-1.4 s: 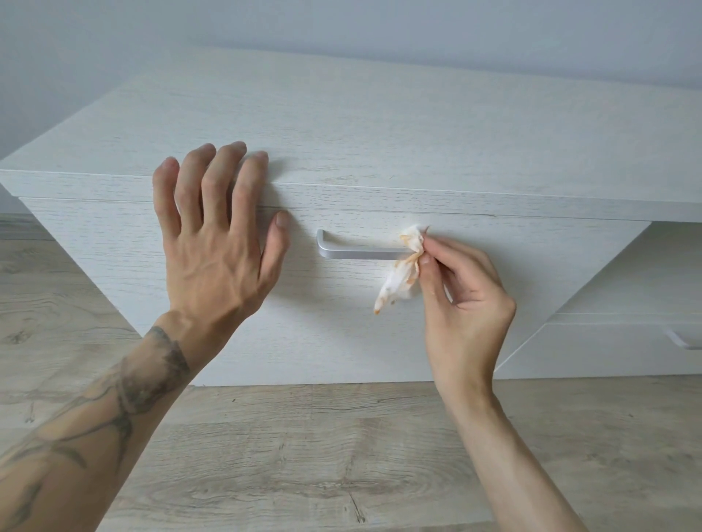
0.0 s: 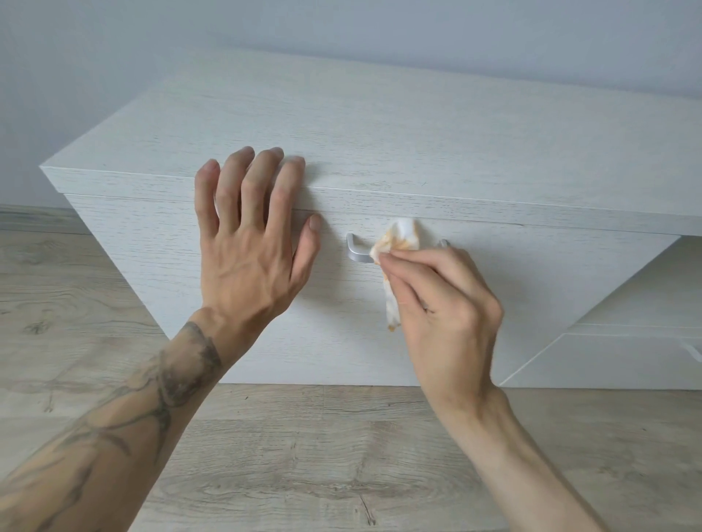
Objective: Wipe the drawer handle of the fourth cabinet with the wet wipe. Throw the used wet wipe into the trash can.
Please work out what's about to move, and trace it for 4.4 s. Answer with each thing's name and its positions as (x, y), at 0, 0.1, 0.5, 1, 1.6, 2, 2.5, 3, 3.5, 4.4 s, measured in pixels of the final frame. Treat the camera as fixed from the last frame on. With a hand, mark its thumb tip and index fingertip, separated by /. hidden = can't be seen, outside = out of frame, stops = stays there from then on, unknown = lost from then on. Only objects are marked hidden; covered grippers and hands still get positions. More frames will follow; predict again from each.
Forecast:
stained white wet wipe: (393, 255) (365, 253) (424, 280) (615, 112) hidden hidden hidden hidden hidden outside
left hand: (299, 207)/(272, 156) (300, 207)/(273, 157) (300, 210)/(279, 156) (384, 69)/(357, 60) unknown
right hand: (401, 266)/(396, 254) (376, 269)/(368, 250) (436, 267)/(433, 259) (618, 72)/(608, 31) unknown

